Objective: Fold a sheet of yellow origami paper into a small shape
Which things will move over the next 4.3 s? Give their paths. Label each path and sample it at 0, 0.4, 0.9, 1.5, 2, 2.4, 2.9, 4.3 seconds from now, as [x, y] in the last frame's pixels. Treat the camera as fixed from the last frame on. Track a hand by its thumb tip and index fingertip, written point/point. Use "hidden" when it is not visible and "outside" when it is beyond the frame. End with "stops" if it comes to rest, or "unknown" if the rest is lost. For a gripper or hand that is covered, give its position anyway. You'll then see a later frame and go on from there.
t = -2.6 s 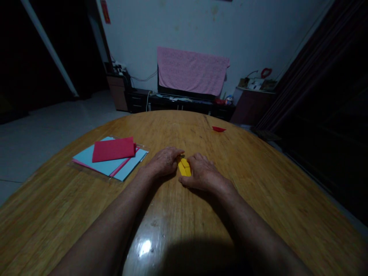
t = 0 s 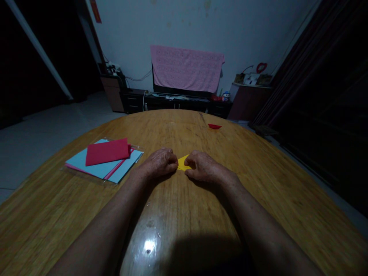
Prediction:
left hand: [177, 164]/[176, 168] [177, 162]/[174, 166] [176, 161]/[175, 164] [176, 161]/[176, 164] [168, 155]/[169, 156] [172, 163]/[171, 157] [171, 161]/[171, 158] [173, 161]/[169, 155]

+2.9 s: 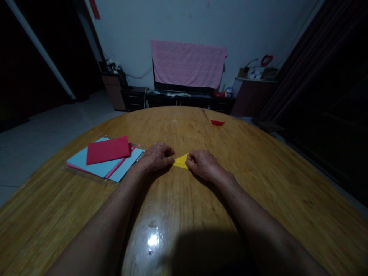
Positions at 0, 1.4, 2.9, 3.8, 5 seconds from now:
folded yellow origami paper: [182, 161] [182, 161] [187, 161] [191, 162] [193, 162]
left hand: [173, 159]/[173, 156] [175, 159]/[171, 153] [177, 162]/[181, 160] [181, 162]/[186, 163] [189, 162]/[187, 161]
right hand: [189, 162]/[189, 163] [189, 161]/[189, 163] [194, 154]/[195, 160] [204, 167]/[201, 167] [204, 164]/[205, 167]

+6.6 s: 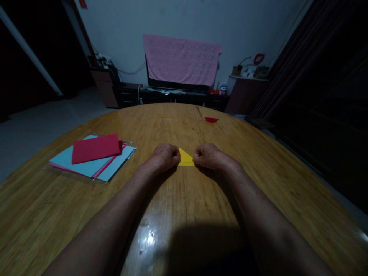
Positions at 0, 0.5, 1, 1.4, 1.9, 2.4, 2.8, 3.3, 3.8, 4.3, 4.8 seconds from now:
left hand: [178, 159]/[179, 159] [184, 159]/[179, 159] [187, 160]/[180, 158] [190, 160]/[180, 157] [183, 160]/[179, 159] [182, 159]/[180, 159] [182, 159]/[180, 159] [179, 161]/[179, 159] [179, 161]/[179, 159] [179, 161]/[180, 159] [176, 161]/[179, 159]

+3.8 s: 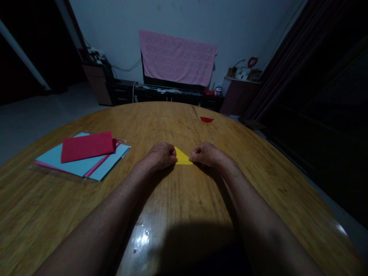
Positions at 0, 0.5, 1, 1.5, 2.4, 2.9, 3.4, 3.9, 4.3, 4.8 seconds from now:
folded yellow origami paper: [181, 157] [181, 157] [178, 156] [176, 156] [178, 158] [174, 156] [175, 156] [175, 156] [174, 149] [175, 139]
right hand: [192, 160]/[194, 161] [192, 151]/[194, 155] [186, 157]/[186, 162] [181, 159]/[185, 161] [188, 156]/[190, 162] [180, 159]/[179, 152] [181, 159]/[180, 154] [182, 160]/[182, 154] [185, 137]/[184, 142] [174, 140]/[173, 138]

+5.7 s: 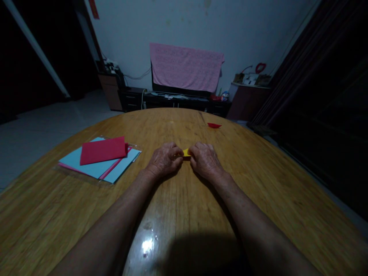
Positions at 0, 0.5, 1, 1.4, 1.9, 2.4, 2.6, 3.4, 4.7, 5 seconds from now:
folded yellow origami paper: [186, 153] [188, 160] [189, 160] [188, 160] [188, 160] [188, 160] [187, 160] [182, 164] [181, 170] [182, 170]
left hand: [180, 159]/[182, 157] [181, 168]/[182, 170] [184, 165]/[180, 172] [181, 166]/[178, 172] [181, 165]/[178, 171] unknown
right hand: [193, 156]/[190, 155] [197, 165]/[195, 168] [199, 164]/[199, 169] [199, 163]/[199, 167] [198, 161]/[196, 163] [196, 161]/[195, 162] [197, 161]/[194, 161] [191, 170]/[188, 171] [194, 172]/[193, 177] [195, 172]/[196, 179]

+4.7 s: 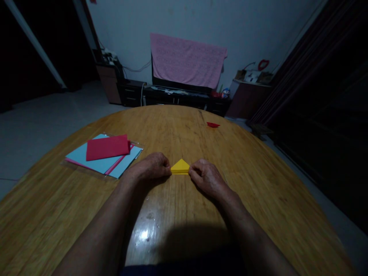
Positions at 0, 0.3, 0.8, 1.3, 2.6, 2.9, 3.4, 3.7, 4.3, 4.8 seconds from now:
right hand: [192, 170]/[191, 174] [193, 170]/[194, 176] [193, 170]/[191, 174] [191, 167]/[190, 171] [189, 165]/[191, 170] [190, 166]/[192, 170] [190, 165]/[193, 170] [190, 165]/[194, 170] [194, 163]/[197, 170] [198, 167]/[196, 169]

